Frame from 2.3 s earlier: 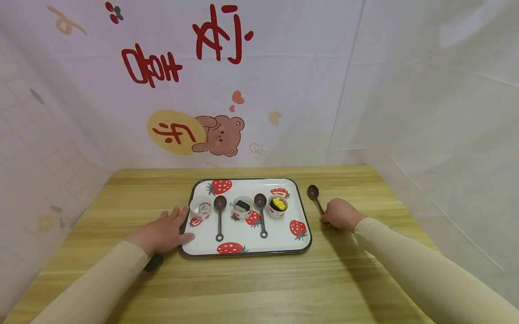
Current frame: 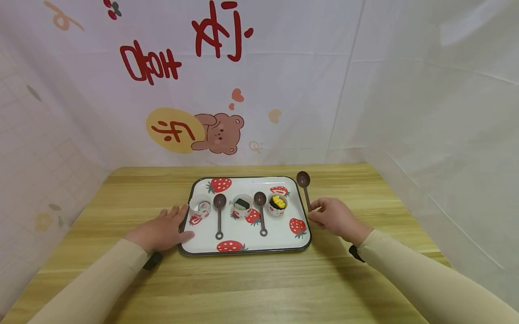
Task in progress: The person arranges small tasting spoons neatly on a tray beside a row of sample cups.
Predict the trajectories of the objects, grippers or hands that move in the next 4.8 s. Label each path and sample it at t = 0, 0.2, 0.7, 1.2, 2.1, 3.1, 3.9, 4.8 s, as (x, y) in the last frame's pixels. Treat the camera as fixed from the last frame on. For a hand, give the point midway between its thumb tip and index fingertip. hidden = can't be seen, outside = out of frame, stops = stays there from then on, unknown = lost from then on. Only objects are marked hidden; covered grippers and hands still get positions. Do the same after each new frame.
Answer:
small dark brown spoon: (306, 190) (304, 193) (300, 199) (298, 203) (293, 207) stops
right hand: (309, 217) (308, 220) (305, 226) (303, 229) (298, 232) (297, 233) (297, 233) (296, 227)

